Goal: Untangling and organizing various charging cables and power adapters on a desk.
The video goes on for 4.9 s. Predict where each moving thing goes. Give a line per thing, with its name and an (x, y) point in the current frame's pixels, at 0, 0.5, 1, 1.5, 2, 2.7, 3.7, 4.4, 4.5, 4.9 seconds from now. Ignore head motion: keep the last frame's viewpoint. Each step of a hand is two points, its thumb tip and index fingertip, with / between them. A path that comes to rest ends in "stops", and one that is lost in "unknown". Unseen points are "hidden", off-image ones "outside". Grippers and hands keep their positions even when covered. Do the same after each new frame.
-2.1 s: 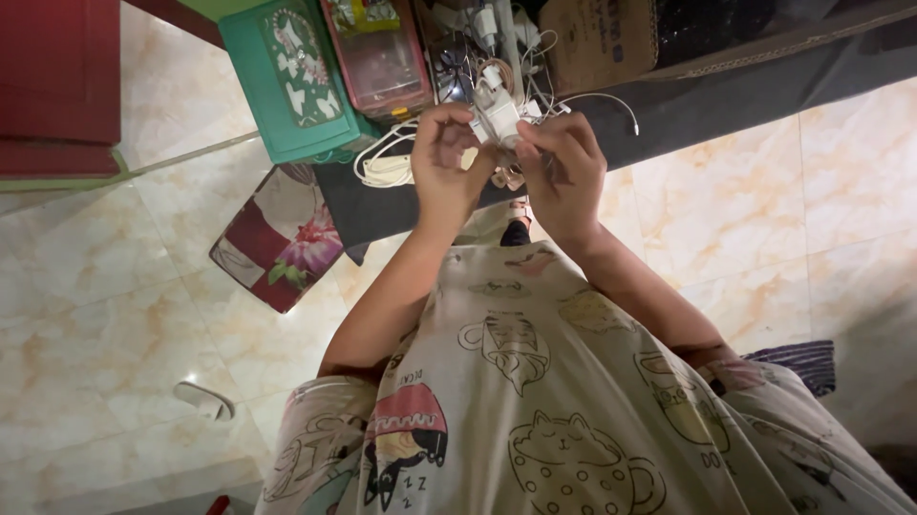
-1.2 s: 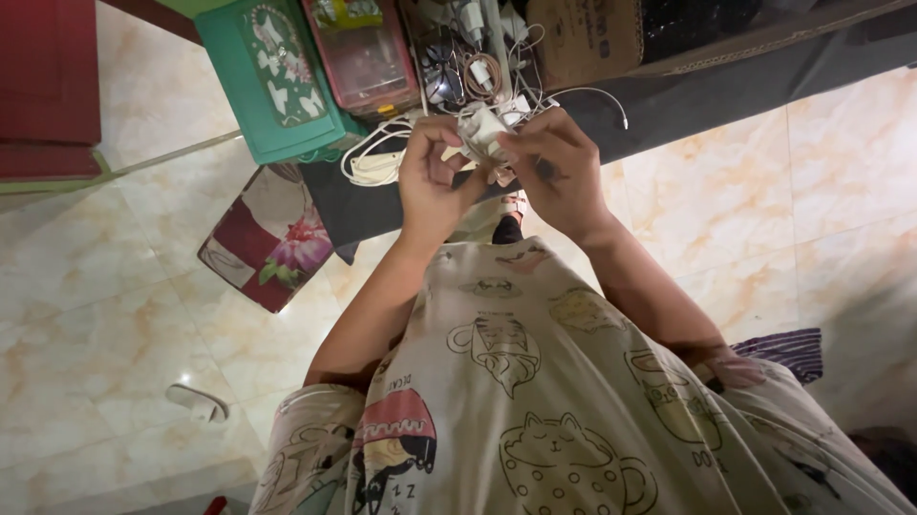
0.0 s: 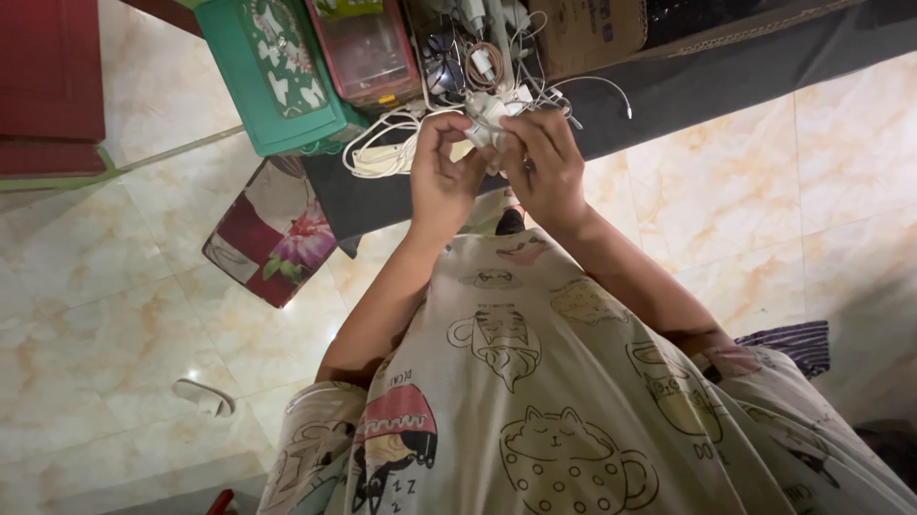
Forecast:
white charger with bundled cable: (486, 120) (486, 124) (473, 134) (484, 135) (484, 120) (454, 69) (440, 74) stops
left hand: (490, 157)/(468, 127) (498, 155)/(461, 122) (493, 158)/(445, 129) (502, 162)/(450, 112) (491, 144)/(444, 86) (475, 70)/(458, 53) (481, 140)/(475, 116) (564, 147)/(564, 125) (557, 144)/(556, 152) (499, 145)/(504, 137)
right hand: (513, 139)/(507, 119) (524, 130)/(510, 124) (508, 152)/(507, 129) (508, 166)/(510, 135) (497, 157)/(502, 138) (532, 168)/(535, 141) (498, 129)/(515, 91) (566, 170)/(558, 199) (593, 148)/(575, 175) (547, 169)/(537, 176)

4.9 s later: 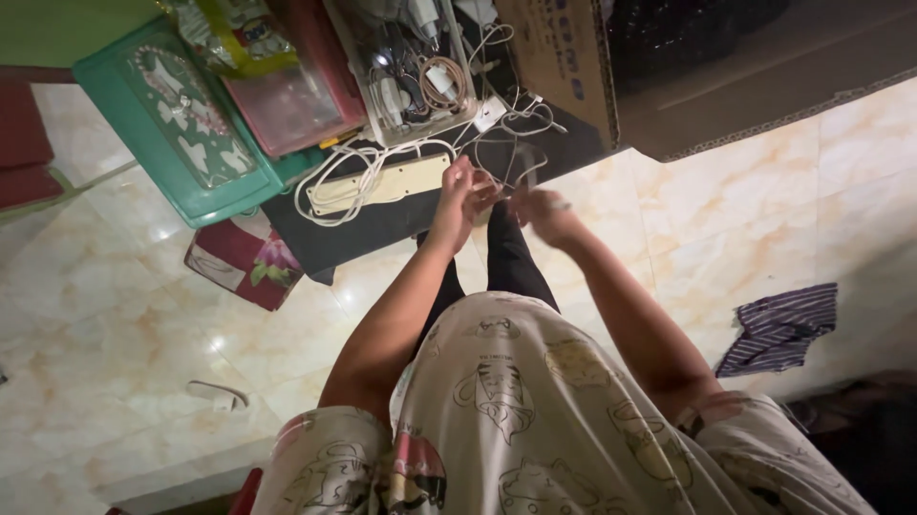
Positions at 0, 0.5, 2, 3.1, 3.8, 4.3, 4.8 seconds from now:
large white adapter with gray cable: (480, 10) (480, 10) (545, 163) (363, 135) (295, 194) (40, 231) (235, 223)
small white charger with tangled thin cable: (490, 114) (490, 114) (553, 142) (510, 126) (495, 162) (475, 141) (423, 179)
left hand: (464, 176)/(470, 161) (447, 177)/(441, 159) (476, 102)/(498, 114) (309, 184)/(347, 176) (260, 253)/(238, 193) outside (154, 243)/(136, 215)
right hand: (523, 195)/(512, 201) (487, 178)/(480, 170) (607, 166)/(598, 178) (523, 118)/(521, 99) (404, 196)/(404, 136) (497, 149)/(495, 107) (408, 164)/(401, 133)

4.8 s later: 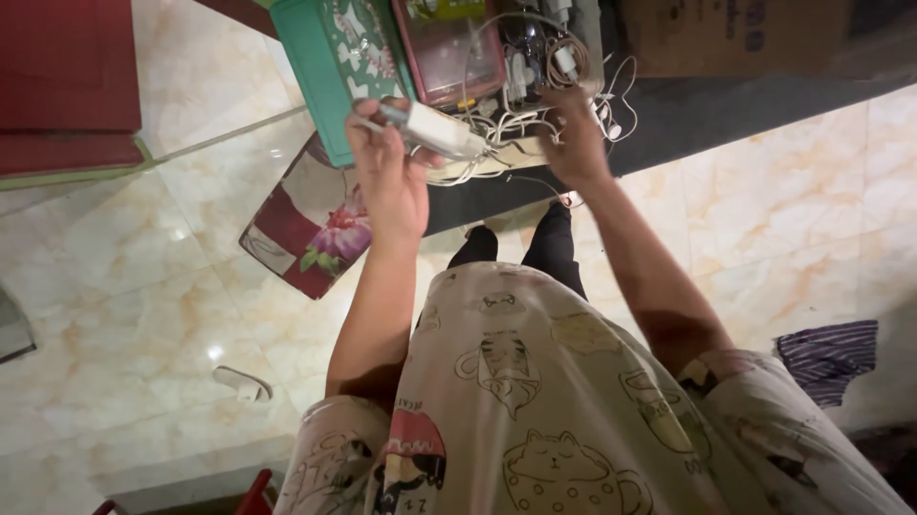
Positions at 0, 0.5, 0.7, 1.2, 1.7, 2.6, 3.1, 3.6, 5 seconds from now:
large white adapter with gray cable: (438, 132) (447, 166) (425, 188) (199, 212) (551, 169) (576, 175) (531, 167) (428, 174) (613, 121)
small white charger with tangled thin cable: (602, 114) (602, 114) (591, 121) (583, 117) (591, 127) (606, 120) (585, 126) (595, 119) (601, 128)
left hand: (387, 131)/(371, 106) (408, 121)/(414, 117) (405, 125)/(416, 127) (125, 174)/(141, 171) (567, 183)/(552, 157) (594, 134)/(587, 143) (538, 103)/(520, 106) (430, 99)/(398, 117) (614, 92)/(584, 59)
right hand: (541, 126)/(542, 95) (508, 172)/(503, 165) (591, 109)/(602, 97) (650, 120)/(700, 100) (695, 97)/(658, 118) (746, 107)/(733, 117) (755, 107)/(725, 125) (815, 130)/(779, 131) (642, 131)/(638, 101)

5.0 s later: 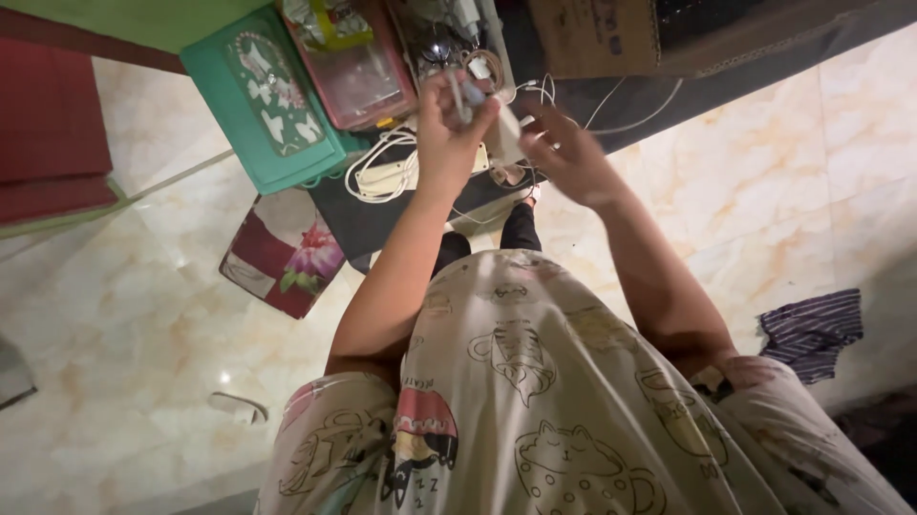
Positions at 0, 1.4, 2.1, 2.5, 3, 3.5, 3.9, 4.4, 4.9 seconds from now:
large white adapter with gray cable: (500, 132) (437, 186) (434, 205) (446, 218) (453, 231) (452, 224) (462, 203) (473, 276) (420, 274)
left hand: (494, 105)/(463, 76) (417, 172)/(449, 161) (420, 179)/(454, 172) (427, 195)/(466, 177) (438, 210)/(475, 188) (450, 227)/(474, 188) (471, 211)/(462, 178) (485, 220)/(503, 235) (459, 247)/(489, 229)
right hand: (525, 139)/(523, 110) (470, 144)/(455, 140) (520, 136)/(524, 128) (490, 166)/(495, 161) (495, 142)/(498, 127) (505, 146)/(494, 134) (498, 171)/(487, 157) (480, 145)/(487, 139) (565, 98)/(567, 107)

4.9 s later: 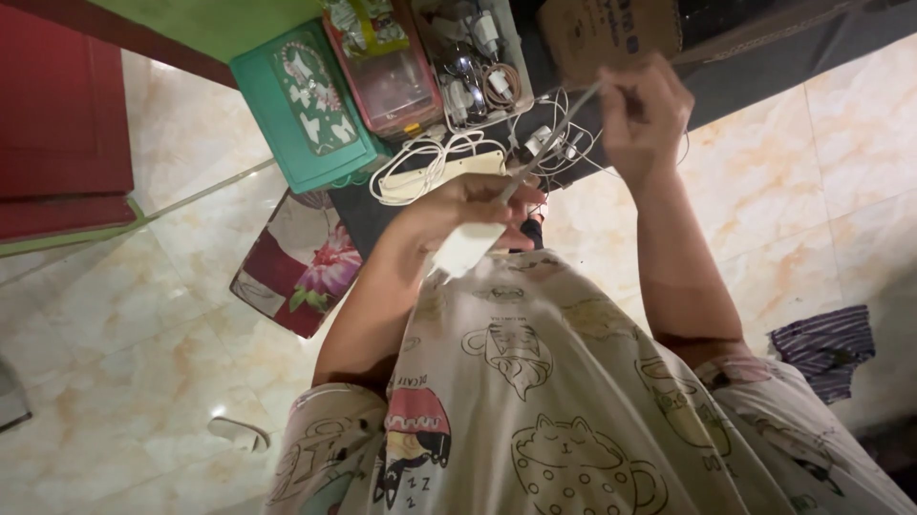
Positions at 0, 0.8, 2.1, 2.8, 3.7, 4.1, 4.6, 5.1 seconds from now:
large white adapter with gray cable: (467, 246) (479, 122) (541, 211) (469, 102) (514, 207) (520, 209) (463, 86) (422, 87)
left hand: (509, 215)/(535, 202) (485, 116)/(484, 98) (539, 217)/(548, 183) (477, 118)/(459, 87) (508, 220)/(511, 193) (521, 225)/(530, 197) (464, 102)/(456, 72) (410, 97)/(415, 74)
right hand: (608, 77)/(611, 83) (514, 182)/(512, 189) (543, 138)/(546, 133) (506, 223)/(501, 224) (622, 102)/(628, 139) (606, 98)/(599, 137) (488, 200)/(492, 224) (547, 207)/(539, 209)

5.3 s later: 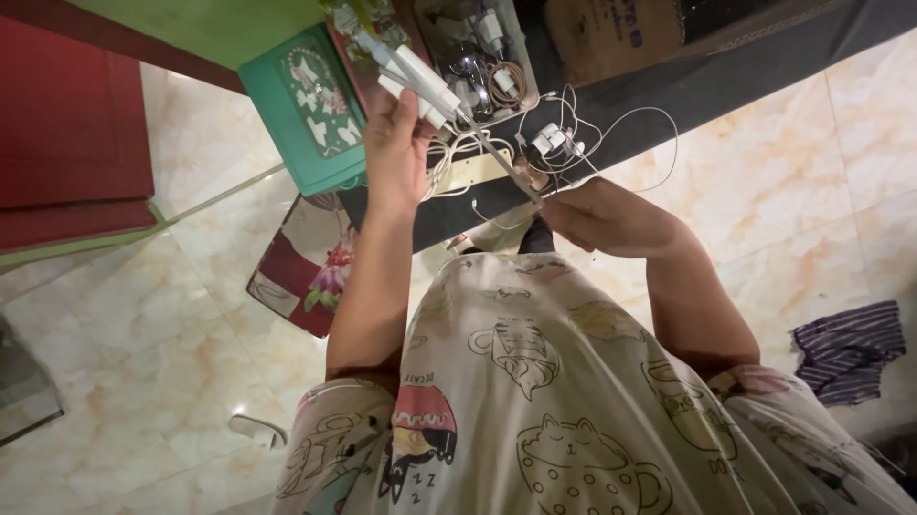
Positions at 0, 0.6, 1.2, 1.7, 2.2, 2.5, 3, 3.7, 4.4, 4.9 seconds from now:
large white adapter with gray cable: (420, 87) (434, 93) (511, 203) (522, 202) (454, 92) (501, 150) (509, 204) (493, 176) (502, 147) (513, 149)
left hand: (404, 95)/(411, 73) (436, 99)/(425, 82) (503, 218)/(504, 199) (510, 211)/(533, 192) (456, 101)/(446, 74) (493, 164)/(505, 129) (493, 214)/(516, 183) (503, 182)/(517, 159) (492, 138)/(518, 107) (503, 143)/(524, 103)
right hand: (547, 211)/(547, 226) (534, 247)/(536, 257) (555, 121)/(571, 130) (532, 207)/(527, 222) (511, 206)/(514, 225) (548, 152)/(546, 151) (570, 156)/(568, 156) (533, 173)/(528, 172) (552, 134)/(539, 141) (564, 126)/(552, 129)

